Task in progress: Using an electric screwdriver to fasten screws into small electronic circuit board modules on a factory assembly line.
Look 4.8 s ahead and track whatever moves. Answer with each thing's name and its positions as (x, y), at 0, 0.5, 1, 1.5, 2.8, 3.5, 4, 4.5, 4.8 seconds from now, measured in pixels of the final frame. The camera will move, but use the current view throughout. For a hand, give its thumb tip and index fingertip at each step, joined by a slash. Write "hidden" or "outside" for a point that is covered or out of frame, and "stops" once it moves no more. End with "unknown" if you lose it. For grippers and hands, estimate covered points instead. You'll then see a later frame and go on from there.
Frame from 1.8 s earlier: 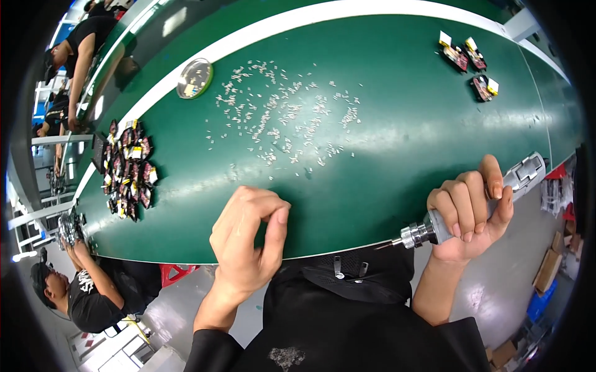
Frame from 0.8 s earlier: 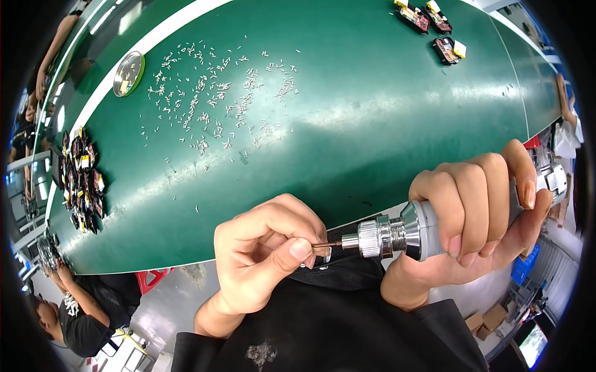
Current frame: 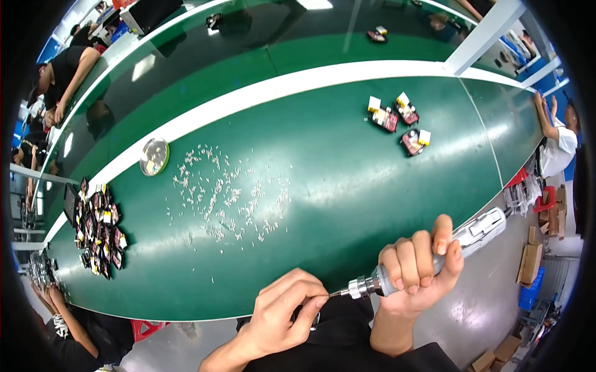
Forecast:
silver electric screwdriver: (424, 263) (436, 239) (439, 230) (441, 227) (393, 295) (453, 266) (440, 250) (443, 257) (428, 283)
circuit board module with battery: (377, 35) (377, 35) (377, 35) (366, 36) (370, 259) (367, 268) (367, 266) (369, 267) (345, 294)
left hand: (323, 294)/(322, 294) (345, 272)/(343, 271) (371, 94)/(363, 74) (361, 44)/(351, 31) (342, 269)/(356, 247) (334, 281)/(350, 260) (335, 279)/(352, 260) (339, 282)/(352, 262) (326, 303)/(337, 283)
right hand: (462, 240)/(444, 249) (461, 219)/(449, 226) (456, 214)/(445, 220) (448, 212)/(437, 221) (376, 291)/(373, 292) (511, 261)/(480, 258) (495, 238)/(460, 241) (453, 271)/(443, 258) (460, 315)/(457, 293)

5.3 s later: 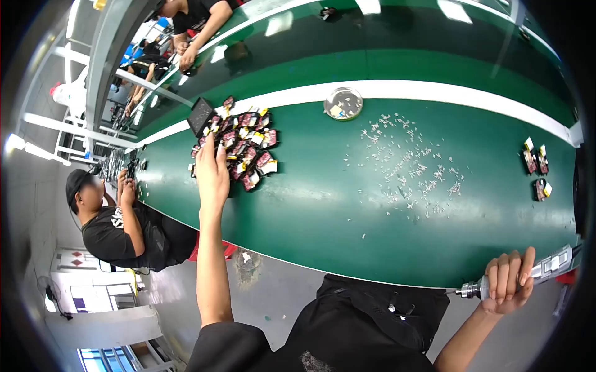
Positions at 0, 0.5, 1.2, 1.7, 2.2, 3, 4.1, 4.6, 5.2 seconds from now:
silver electric screwdriver: (515, 278) (502, 272) (507, 284) (503, 288) (514, 308) (528, 274) (557, 275) (547, 270) (506, 302)
left hand: (223, 150)/(214, 136) (336, 224)/(343, 211) (415, 273)/(412, 276) (435, 279)/(435, 290) (452, 306)/(452, 302) (479, 166)/(485, 160) (552, 105)/(553, 96) (502, 130)/(514, 112) (454, 254)/(474, 242)
right hand: (529, 277)/(522, 278) (526, 263)/(517, 267) (549, 266)/(539, 270) (551, 277)/(544, 274) (550, 303)/(543, 302) (545, 265)/(537, 269) (553, 263)/(547, 264) (559, 265)/(553, 265) (528, 292)/(521, 295)

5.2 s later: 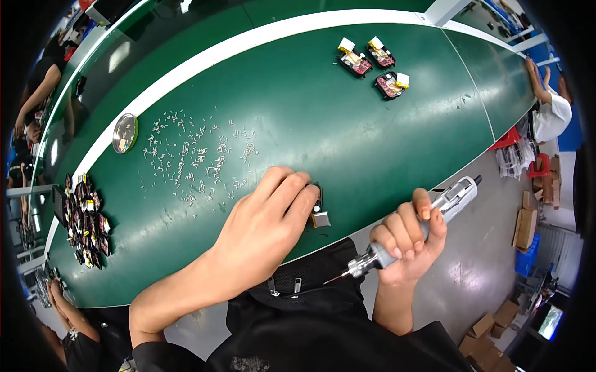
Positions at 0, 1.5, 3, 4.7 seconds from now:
silver electric screwdriver: (410, 232) (399, 202) (390, 204) (401, 211)
circuit board module with battery: (318, 205) (332, 222) hidden hidden
left hand: (298, 215)/(313, 191) (305, 247)/(314, 222) (228, 271)/(226, 257) (258, 249)/(253, 254)
right hand: (437, 207)/(428, 215) (455, 213)/(424, 210) (438, 177)/(422, 187) (440, 189)/(426, 201)

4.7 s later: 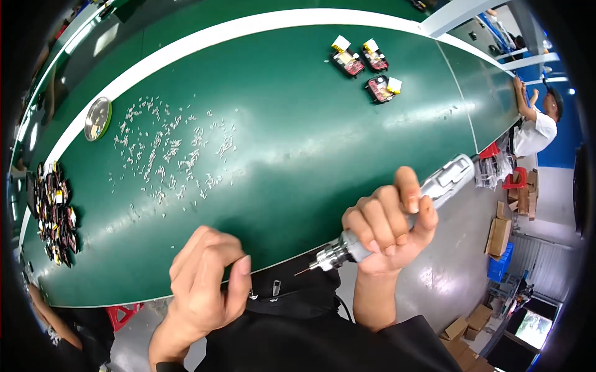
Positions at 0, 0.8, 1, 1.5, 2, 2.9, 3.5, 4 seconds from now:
silver electric screwdriver: (393, 219) (405, 230) (410, 218) (439, 220) (428, 227) (387, 242) (450, 212) (439, 201)
circuit board module with battery: (347, 61) (347, 61) (347, 61) (360, 61) (357, 91) (350, 215) (347, 221) (349, 220)
left hand: (237, 252)/(232, 257) (293, 243)/(289, 254) (306, 248)/(299, 254) (347, 60)/(372, 58) (348, 87)/(362, 82) (324, 232)/(346, 209) (316, 229)/(338, 209) (321, 228)/(335, 209)
right hand: (435, 198)/(420, 210) (474, 204)/(456, 210) (454, 191)/(444, 200) (464, 205)/(455, 211) (451, 212)/(441, 219) (371, 237)/(364, 245) (509, 212)/(478, 207) (498, 194)/(465, 193)

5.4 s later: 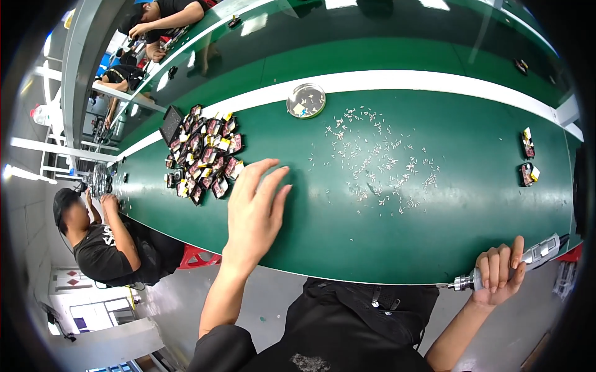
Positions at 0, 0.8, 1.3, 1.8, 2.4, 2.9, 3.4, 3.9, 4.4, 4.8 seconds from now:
silver electric screwdriver: (503, 268) (510, 277) (505, 291) (510, 293) (509, 290) (514, 265) (517, 259) (512, 273) (479, 306) (477, 300)
circuit board module with battery: hidden hidden hidden hidden hidden (517, 64) (497, 54) (523, 187) (493, 247) (489, 268)
left hand: (278, 185)/(277, 166) (363, 239)/(361, 244) (429, 279)/(431, 289) (439, 280)/(432, 293) (452, 304)/(447, 284) (455, 165)/(446, 170) (486, 62)/(479, 44) (484, 201)/(502, 174) (460, 236)/(474, 230) (445, 272)/(466, 258)
right hand: (523, 260)/(514, 263) (537, 274)/(528, 275) (553, 287)/(542, 286) (554, 294)/(543, 294) (553, 281)/(542, 282) (531, 259)/(522, 261) (523, 255)/(514, 258) (523, 270)/(512, 274) (488, 305)/(476, 309) (472, 289)/(464, 290)

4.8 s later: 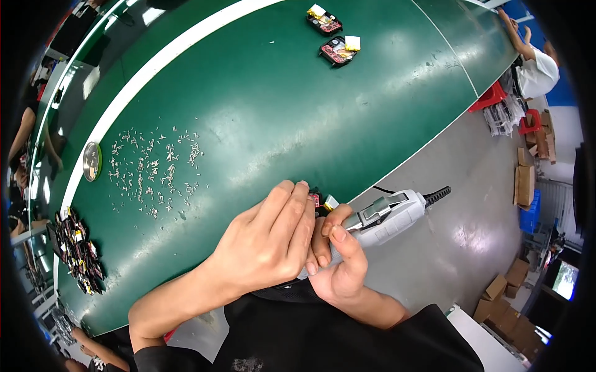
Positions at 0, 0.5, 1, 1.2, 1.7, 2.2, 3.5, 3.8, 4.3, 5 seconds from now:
silver electric screwdriver: (359, 232) (429, 209) (395, 176) (394, 174) (380, 178) (418, 205) (364, 188) (351, 198) (376, 220) (373, 211)
circuit board module with battery: (319, 203) (314, 208) (312, 205) (313, 206) (317, 207) (236, 253) hidden hidden hidden hidden
left hand: (292, 225)/(302, 198) (291, 230)/(302, 204) (291, 224)/(299, 205) (291, 227)/(298, 207) (297, 232)/(303, 207) (241, 254)/(240, 228) (119, 219)/(113, 220) (194, 250)/(192, 250) (257, 255)/(258, 252) (266, 238)/(263, 240)
right hand: (338, 226)/(330, 232) (503, 218)/(458, 213) (476, 158)/(430, 162) (470, 153)/(428, 160) (429, 202)/(404, 186) (466, 251)/(461, 221) (391, 164)/(383, 171) (392, 160)/(376, 171) (474, 176)/(449, 178) (458, 174)/(428, 181)

